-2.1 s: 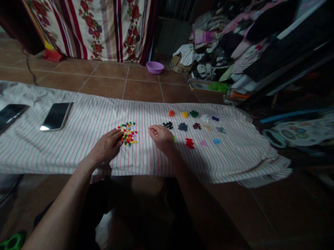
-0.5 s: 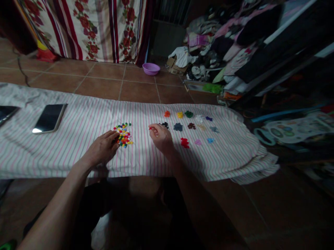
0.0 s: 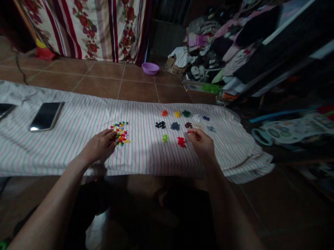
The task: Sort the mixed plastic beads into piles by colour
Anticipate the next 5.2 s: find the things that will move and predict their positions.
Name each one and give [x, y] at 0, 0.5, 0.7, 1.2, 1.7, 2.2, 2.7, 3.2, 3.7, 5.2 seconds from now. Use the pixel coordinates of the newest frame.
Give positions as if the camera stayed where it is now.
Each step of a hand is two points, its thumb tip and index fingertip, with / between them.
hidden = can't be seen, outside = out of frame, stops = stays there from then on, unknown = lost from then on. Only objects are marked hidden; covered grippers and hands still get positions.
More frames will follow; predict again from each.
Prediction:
red plastic bead: [188, 132] [185, 142] [185, 142] [184, 140] [184, 139] hidden hidden hidden hidden hidden
red plastic bead: hidden hidden hidden hidden hidden hidden hidden hidden [125, 138] [133, 142]
left hand: [115, 142]/[117, 134] [115, 142]/[117, 135] [115, 143]/[118, 135] [115, 143]/[118, 136] [115, 143]/[117, 135] [115, 143]/[117, 135] [111, 144]/[114, 135] [111, 142]/[112, 135] [106, 142]/[111, 136] [100, 141]/[99, 138]
right hand: [189, 136]/[187, 133] [189, 144]/[184, 143] [189, 144]/[183, 143] [187, 142]/[182, 140] [187, 141]/[182, 140] [189, 138]/[183, 136] [166, 134]/[161, 132] [130, 144]/[126, 142] [127, 141]/[123, 137] [137, 144]/[133, 139]

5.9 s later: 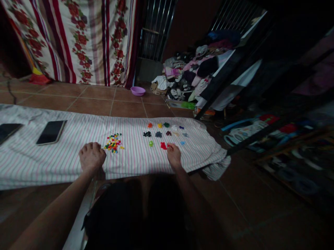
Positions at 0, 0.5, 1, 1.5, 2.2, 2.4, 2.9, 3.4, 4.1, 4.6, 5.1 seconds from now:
orange plastic bead: hidden hidden hidden hidden hidden hidden [116, 144] [116, 141] [149, 126] [154, 125] [153, 125]
right hand: [170, 148]/[167, 145] [169, 150]/[165, 144] [170, 148]/[168, 144] [134, 147]/[130, 146] [117, 147]/[113, 146] [116, 147]/[113, 147] [116, 146]/[114, 146] [117, 143]/[114, 143] [151, 128]/[149, 127] [156, 126]/[153, 124] [154, 127]/[152, 124]

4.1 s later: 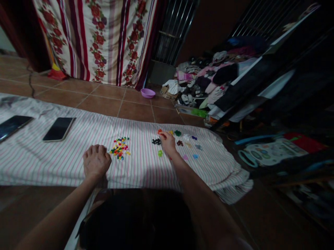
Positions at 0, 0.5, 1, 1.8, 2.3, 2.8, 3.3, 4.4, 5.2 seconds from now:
orange plastic bead: hidden hidden hidden hidden hidden hidden [120, 151] [159, 131] [159, 129]
right hand: [161, 136]/[158, 134] [166, 134]/[163, 131] [164, 135]/[162, 131] [160, 130]/[157, 127] [125, 151]/[120, 151] [122, 153]/[119, 152] [121, 152]/[119, 152] [160, 131]/[159, 129] [160, 129]/[157, 129]

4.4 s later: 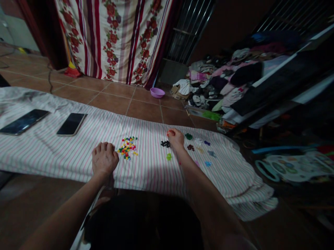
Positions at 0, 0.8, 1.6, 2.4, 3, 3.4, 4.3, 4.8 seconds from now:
orange plastic bead: hidden hidden hidden hidden [124, 150] [127, 146] [169, 133] [170, 133]
right hand: [170, 133]/[168, 131] [169, 131]/[167, 130] [161, 130]/[158, 129] [128, 153]/[123, 152] [126, 153]/[123, 152] [128, 150]/[125, 150] [171, 134]/[168, 132] [172, 133]/[168, 130]

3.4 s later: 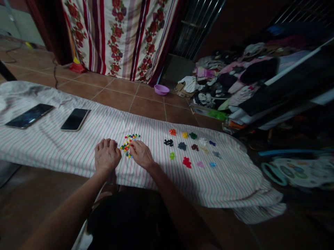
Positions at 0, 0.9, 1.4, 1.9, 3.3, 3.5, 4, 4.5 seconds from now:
orange plastic bead: [129, 144] [172, 132] [174, 131] [171, 131] hidden hidden hidden hidden
yellow plastic bead: hidden hidden hidden hidden [137, 149] [138, 147] [167, 135] [188, 138]
right hand: [131, 147]/[127, 147] [175, 133]/[171, 130] [175, 131]/[172, 128] [173, 131]/[169, 129] [137, 150]/[136, 148] [140, 149]/[137, 147] [167, 138]/[165, 135] [187, 138]/[186, 136]

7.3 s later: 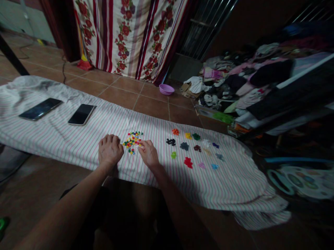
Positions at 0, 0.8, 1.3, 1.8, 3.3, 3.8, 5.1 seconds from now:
yellow plastic bead: [140, 147] [146, 142] [181, 134] [187, 136] [186, 134] hidden hidden
pinkish-red plastic bead: hidden hidden [140, 141] [140, 141] [140, 141] [140, 141] [146, 143]
right hand: [140, 147]/[137, 143] [146, 145]/[144, 144] [182, 136]/[180, 134] [190, 138]/[186, 136] [187, 136]/[183, 133] [170, 133]/[165, 130] [147, 146]/[144, 144]

